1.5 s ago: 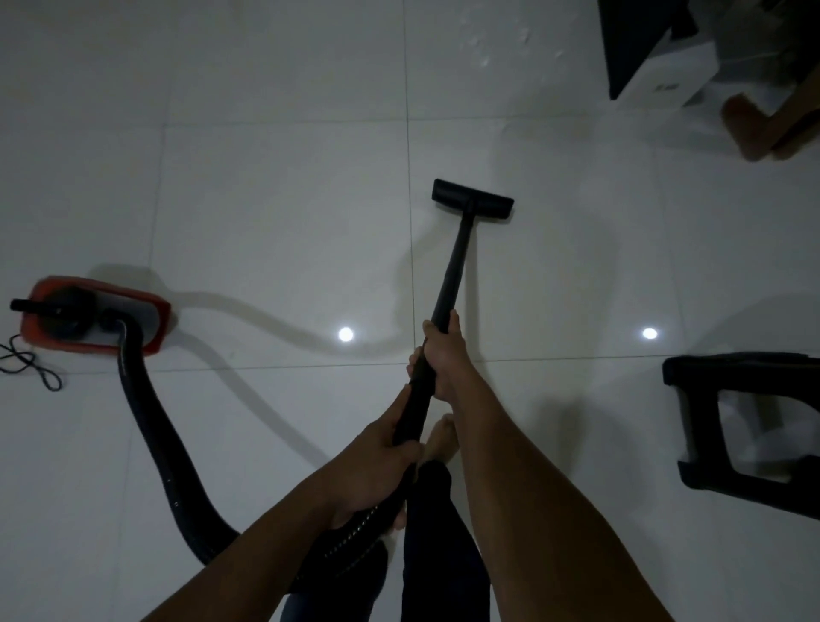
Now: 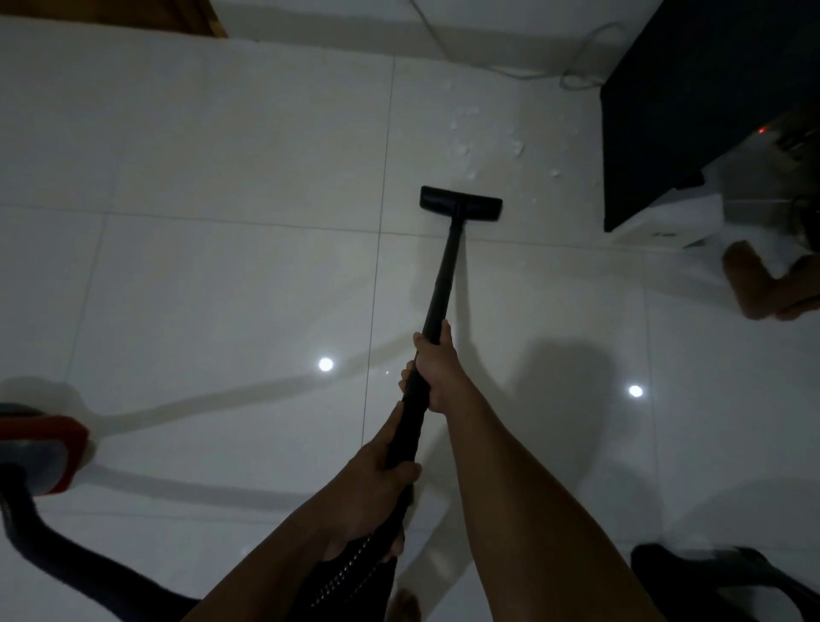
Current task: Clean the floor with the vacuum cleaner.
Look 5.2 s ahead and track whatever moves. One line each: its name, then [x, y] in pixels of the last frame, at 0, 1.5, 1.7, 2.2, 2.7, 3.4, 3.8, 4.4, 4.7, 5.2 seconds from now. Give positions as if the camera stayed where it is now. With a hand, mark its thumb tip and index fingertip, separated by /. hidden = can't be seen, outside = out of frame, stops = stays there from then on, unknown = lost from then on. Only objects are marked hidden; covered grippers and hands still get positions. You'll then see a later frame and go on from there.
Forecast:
black vacuum wand with floor nozzle and hose: [436, 318] [430, 63] [433, 64] [438, 66] [428, 80] [423, 324] [475, 384] [527, 254] [516, 191] [494, 95]
left hand: [415, 461]/[417, 384] [435, 123]/[424, 78] [432, 131]/[422, 83] [441, 127]/[428, 87] [423, 168]/[416, 108] [362, 506]/[386, 404] [412, 575]/[446, 473] [522, 376]/[523, 306] [520, 290]/[502, 242] [483, 187]/[472, 145]
right hand: [414, 339]/[439, 321] [412, 100]/[429, 97] [413, 106]/[430, 103] [419, 102]/[435, 99] [409, 124]/[427, 117] [398, 350]/[427, 331] [443, 408]/[469, 389] [495, 283]/[513, 271] [489, 226]/[506, 216] [472, 142]/[489, 136]

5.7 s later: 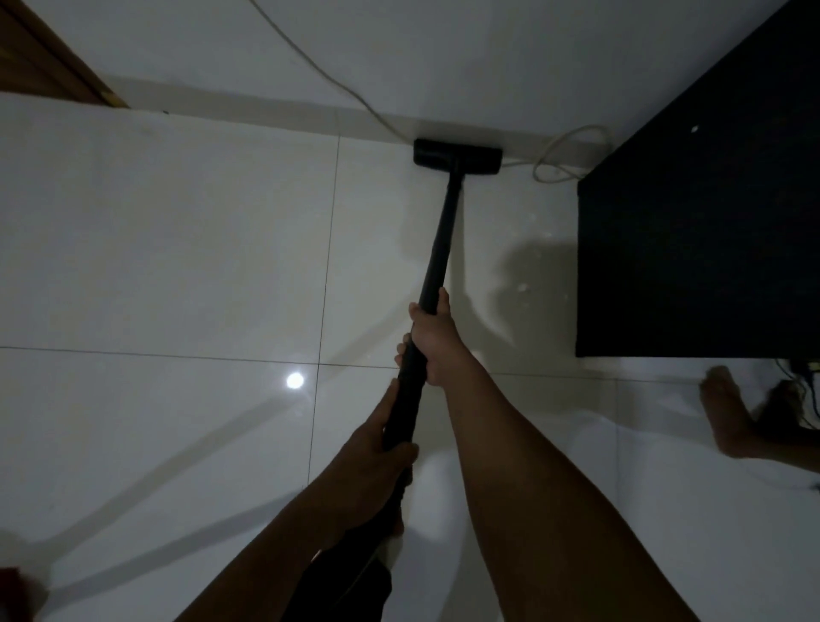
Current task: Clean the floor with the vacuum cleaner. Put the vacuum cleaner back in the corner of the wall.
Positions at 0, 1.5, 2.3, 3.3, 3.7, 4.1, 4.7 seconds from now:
black vacuum wand with floor nozzle and hose: [433, 282] outside [544, 484] [591, 288] [595, 284] [573, 309] [312, 431]
left hand: [416, 440]/[408, 369] outside outside/[535, 614] [611, 452]/[605, 374] [619, 443]/[613, 367] [605, 492]/[591, 396] outside/[267, 598]
right hand: [410, 308]/[436, 289] outside [500, 481]/[525, 453] [552, 318]/[564, 297] [552, 315]/[565, 295] [530, 336]/[547, 311] [315, 432]/[351, 384]

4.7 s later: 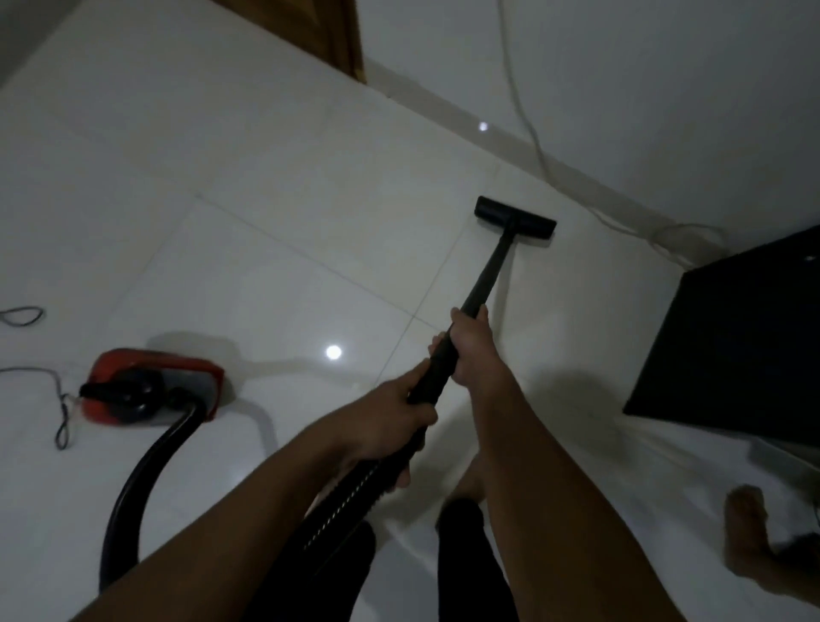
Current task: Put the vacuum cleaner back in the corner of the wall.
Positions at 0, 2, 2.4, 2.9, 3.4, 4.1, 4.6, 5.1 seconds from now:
black vacuum wand with floor nozzle and hose: [477, 299] outside outside outside outside outside outside outside
left hand: [432, 414]/[445, 351] outside outside outside outside outside outside outside
right hand: [455, 316]/[480, 304] outside outside outside outside [45, 341]/[51, 332] [4, 322]/[5, 319] outside

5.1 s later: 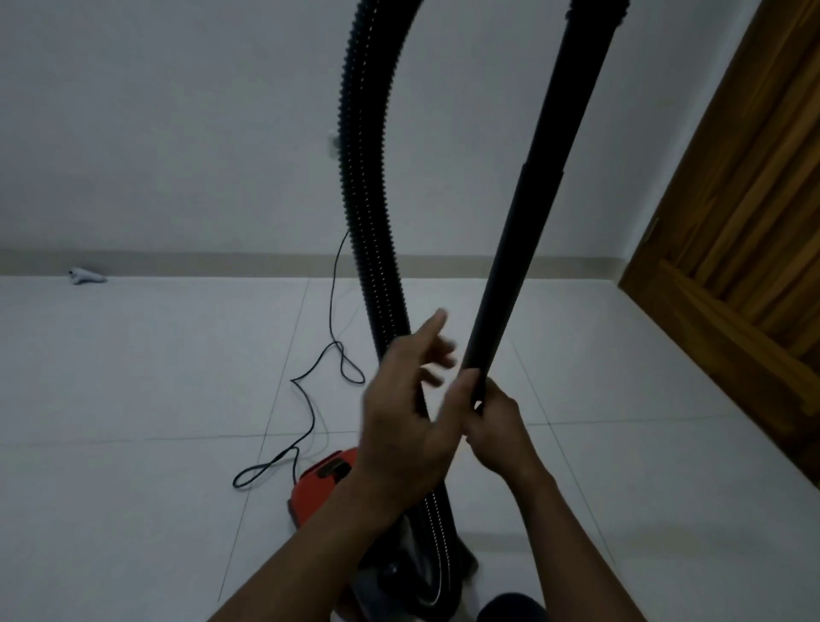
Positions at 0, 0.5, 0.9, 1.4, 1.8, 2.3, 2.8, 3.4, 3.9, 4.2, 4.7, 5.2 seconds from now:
black vacuum wand with floor nozzle and hose: [497, 308] [495, 315] [507, 303] [506, 303] [504, 314] [506, 312] [507, 311] [509, 312] [509, 312] [509, 312] [504, 312] [543, 315]
red and black vacuum cleaner canister: [365, 545] [365, 545] [365, 545] [365, 545] [365, 545] [365, 545] [365, 545] [365, 545] [365, 545] [365, 545] [362, 532] [344, 521]
left hand: [466, 366]/[442, 311] [358, 466]/[339, 464] [368, 463]/[356, 458] [361, 456]/[341, 450] [357, 457]/[341, 466] [356, 460]/[338, 445] [356, 459]/[338, 444] [355, 459]/[336, 444] [354, 460]/[336, 444] [362, 452]/[355, 446] [372, 527]/[377, 486] [367, 491]/[365, 464]
right hand: [452, 386]/[456, 384] [443, 393]/[452, 390] [448, 385]/[454, 386] [453, 382]/[458, 383] [454, 386]/[459, 388] [456, 384]/[461, 386] [457, 383]/[463, 387] [457, 385]/[463, 388] [457, 385]/[463, 389] [457, 386]/[464, 389] [452, 388]/[461, 388] [476, 382]/[490, 379]

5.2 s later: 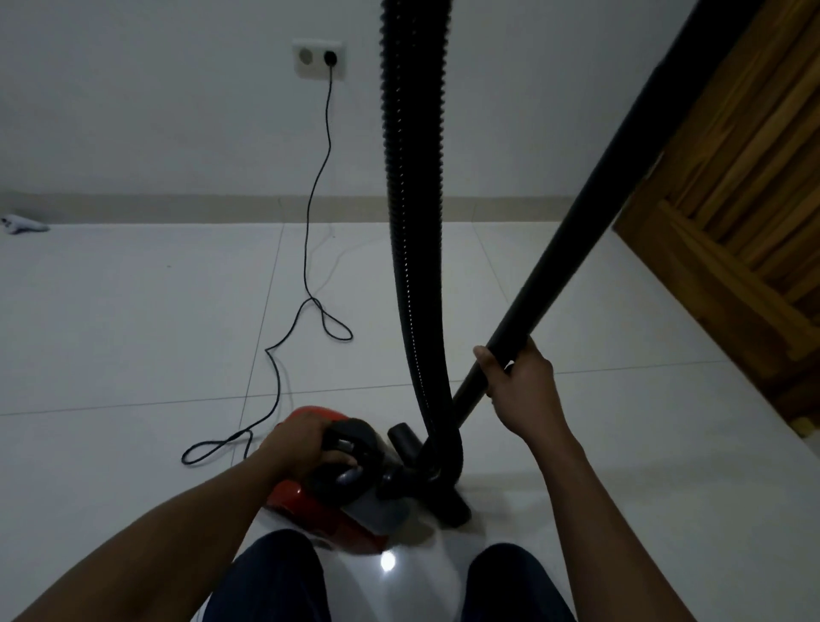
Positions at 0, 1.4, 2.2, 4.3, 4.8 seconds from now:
black vacuum wand with floor nozzle and hose: [557, 267] outside outside hidden hidden
red and black vacuum cleaner canister: [336, 478] [399, 318] outside hidden hidden
left hand: [358, 459]/[355, 429] [484, 185]/[412, 220] outside unknown
right hand: [479, 345]/[493, 339] [731, 31]/[726, 74] outside unknown

